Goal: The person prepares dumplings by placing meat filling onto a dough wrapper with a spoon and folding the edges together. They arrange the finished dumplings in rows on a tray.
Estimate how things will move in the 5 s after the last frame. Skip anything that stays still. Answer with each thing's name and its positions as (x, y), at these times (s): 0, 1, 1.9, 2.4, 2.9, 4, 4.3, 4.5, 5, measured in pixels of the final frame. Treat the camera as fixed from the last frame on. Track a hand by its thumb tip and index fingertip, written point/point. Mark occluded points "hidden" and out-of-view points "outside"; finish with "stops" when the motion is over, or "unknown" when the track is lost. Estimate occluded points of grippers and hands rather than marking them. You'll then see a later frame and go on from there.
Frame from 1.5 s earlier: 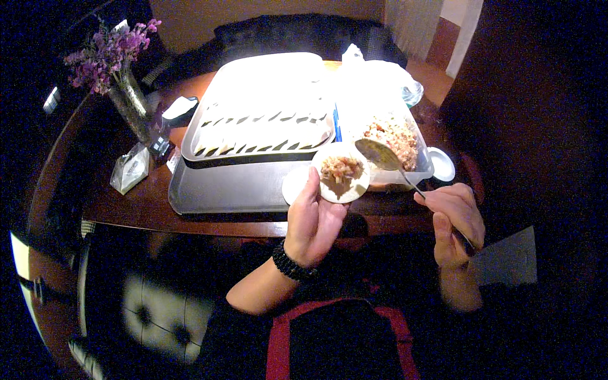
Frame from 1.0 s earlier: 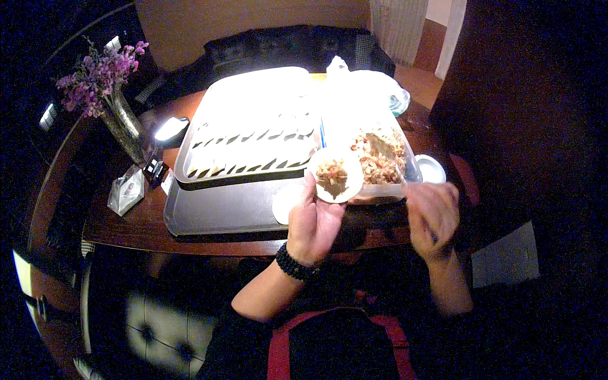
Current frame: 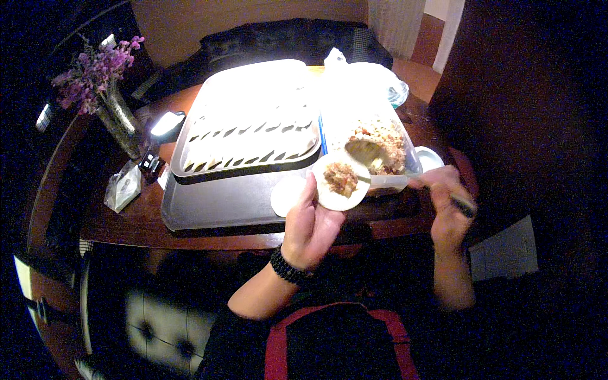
metal spoon: (403, 172) (384, 153) (337, 230) (344, 224) (353, 221) (336, 206) (396, 151) stops
dumpling wrapper with meat filling: (340, 181) (337, 208) (330, 208) (329, 204) (332, 205) (318, 202) (336, 213) (344, 223) (362, 233)
left hand: (308, 169)/(337, 158) (307, 195)/(331, 187) (293, 196)/(326, 183) (299, 190)/(325, 179) (300, 179)/(332, 179) (287, 191)/(312, 179) (304, 198)/(331, 187) (317, 205)/(344, 200) (338, 213)/(363, 209)
right hand: (432, 180)/(419, 182) (397, 133)/(390, 146) (394, 234)/(386, 218) (370, 249)/(367, 237) (375, 255)/(374, 237) (393, 224)/(386, 212) (410, 145)/(409, 138) (409, 159)/(418, 138) (453, 166)/(451, 164)

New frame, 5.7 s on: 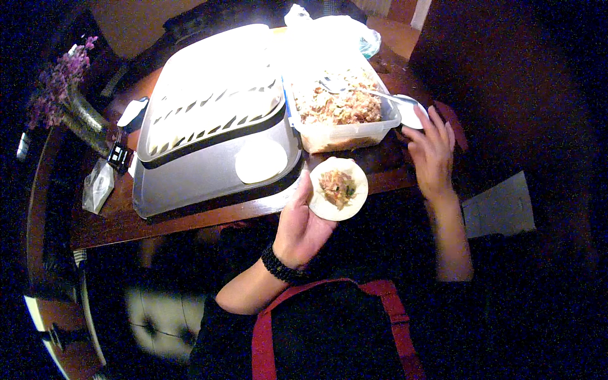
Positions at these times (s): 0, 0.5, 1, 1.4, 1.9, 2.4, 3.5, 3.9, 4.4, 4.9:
metal spoon: (369, 92) (369, 92) (369, 92) (369, 92) (369, 92) (369, 92) (369, 92) (369, 92) (372, 87) (386, 90)
dumpling wrapper with meat filling: (337, 189) (339, 189) (330, 185) (331, 186) (330, 186) (333, 187) (330, 200) (334, 199) (319, 184) (302, 149)
left hand: (303, 170)/(335, 162) (303, 167)/(338, 160) (283, 168)/(331, 162) (280, 168)/(331, 160) (282, 167)/(327, 162) (293, 167)/(331, 160) (316, 174)/(339, 172) (321, 181)/(342, 171) (286, 169)/(317, 162) (279, 143)/(301, 127)
right hand: (405, 143)/(405, 130) (410, 153)/(401, 139) (335, 244)/(328, 211) (366, 204)/(361, 177) (371, 206)/(368, 177) (419, 125)/(422, 121) (353, 225)/(345, 220) (344, 220)/(347, 212) (405, 85)/(409, 79) (407, 99)/(397, 94)

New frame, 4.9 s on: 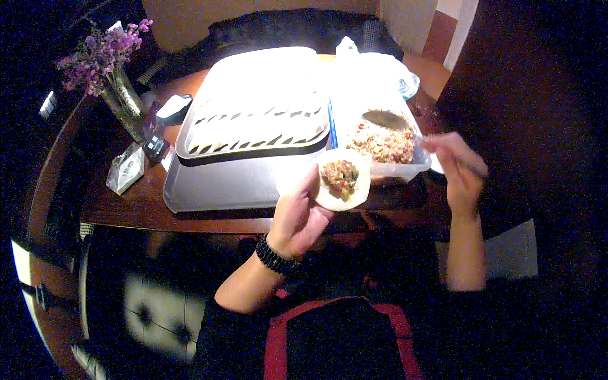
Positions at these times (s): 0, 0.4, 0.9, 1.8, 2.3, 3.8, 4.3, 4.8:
metal spoon: (423, 140) (406, 168) (406, 167) (405, 160) (417, 152) (403, 185) (406, 176) (414, 136)
dumpling wrapper with meat filling: (340, 180) (357, 172) (361, 164) (356, 159) (355, 158) (357, 173) (353, 171) (358, 220)
left hand: (321, 171)/(341, 160) (341, 163)/(361, 151) (340, 148)/(360, 143) (329, 138)/(354, 135) (327, 140)/(353, 136) (332, 145)/(359, 143) (327, 146)/(354, 143) (337, 197)/(363, 199)
right hand: (437, 147)/(428, 141) (429, 190)/(424, 180) (420, 183)/(417, 177) (416, 183)/(416, 176) (421, 156)/(417, 150) (412, 200)/(409, 193) (416, 190)/(415, 181) (440, 148)/(447, 135)

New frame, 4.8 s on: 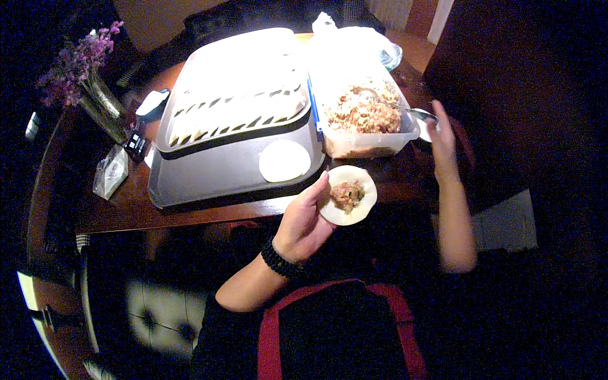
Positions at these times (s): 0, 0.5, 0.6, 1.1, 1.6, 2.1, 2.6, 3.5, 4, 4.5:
dumpling wrapper with meat filling: (347, 196) (352, 215) (350, 220) (347, 221) (344, 217) (345, 203) (355, 218) (338, 202) (335, 197) (336, 196)
left hand: (323, 173)/(351, 173) (339, 195)/(359, 196) (339, 196)/(359, 200) (349, 215)/(360, 207) (345, 211)/(351, 199) (321, 207)/(331, 192) (340, 219)/(351, 208) (346, 214)/(341, 190) (340, 207)/(338, 193) (342, 206)/(342, 185)
right hand: (427, 117)/(434, 104) (371, 243)/(363, 235) (368, 247)/(362, 241) (357, 223)/(364, 217) (358, 217)/(364, 210) (375, 213)/(389, 160) (357, 227)/(345, 188) (363, 205)/(350, 174) (359, 210)/(366, 213) (344, 224)/(359, 220)

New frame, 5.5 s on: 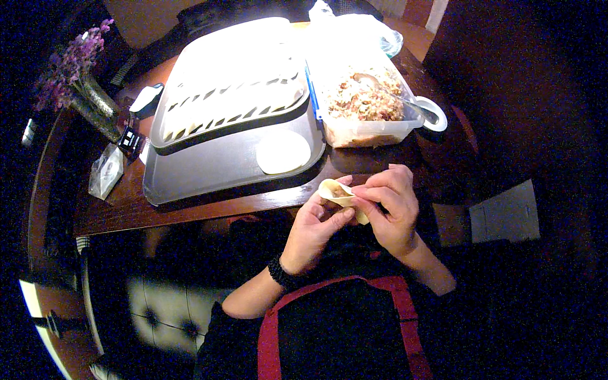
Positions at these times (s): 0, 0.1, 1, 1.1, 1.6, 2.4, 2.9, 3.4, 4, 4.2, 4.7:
dumpling wrapper with meat filling: (343, 198) (344, 197) (348, 209) (349, 210) (347, 210) (354, 217) (354, 210) (352, 208) (345, 219) (351, 210) (350, 207)
left hand: (352, 209)/(347, 178) (353, 210)/(348, 178) (351, 217)/(351, 193) (352, 216)/(351, 195) (353, 218)/(354, 197) (354, 219)/(356, 202) (355, 220)/(359, 206) (356, 217)/(356, 196) (354, 220)/(355, 210) (354, 216)/(354, 206) (352, 208)/(358, 194)
right hand: (357, 199)/(361, 192) (355, 202)/(363, 198) (347, 210)/(342, 192) (350, 208)/(342, 192) (353, 207)/(347, 193) (346, 217)/(342, 205) (343, 210)/(342, 200) (348, 214)/(339, 196) (346, 220)/(336, 210) (340, 214)/(333, 206) (362, 181)/(351, 173)

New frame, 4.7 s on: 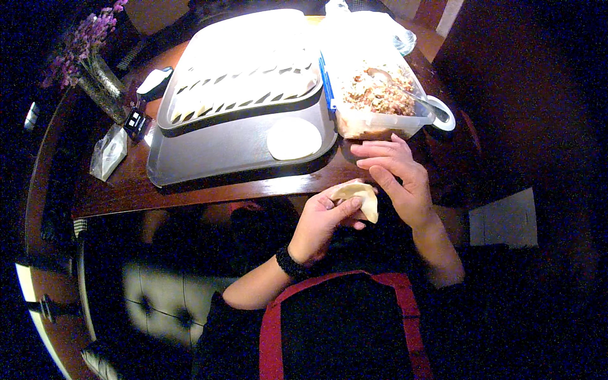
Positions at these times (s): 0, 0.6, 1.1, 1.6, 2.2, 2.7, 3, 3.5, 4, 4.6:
dumpling wrapper with meat filling: (358, 198) (353, 195) (352, 202) (361, 194) (357, 193) (343, 188) (296, 177) (191, 83) (195, 94) hidden
left hand: (360, 198)/(366, 186) (338, 185)/(359, 177) (343, 189)/(362, 185) (349, 190)/(362, 179) (353, 195)/(360, 171) (329, 183)/(344, 165) (280, 167)/(292, 153) (212, 142)/(211, 137) (221, 144)/(219, 141) (205, 148)/(210, 153)
right hand: (372, 172)/(362, 164) (360, 190)/(355, 176) (356, 203)/(345, 182) (367, 187)/(351, 177) (379, 184)/(357, 162) (361, 189)/(351, 140) (300, 181)/(286, 164) (179, 89)/(187, 78) (189, 97)/(197, 89) (253, 117)/(261, 113)

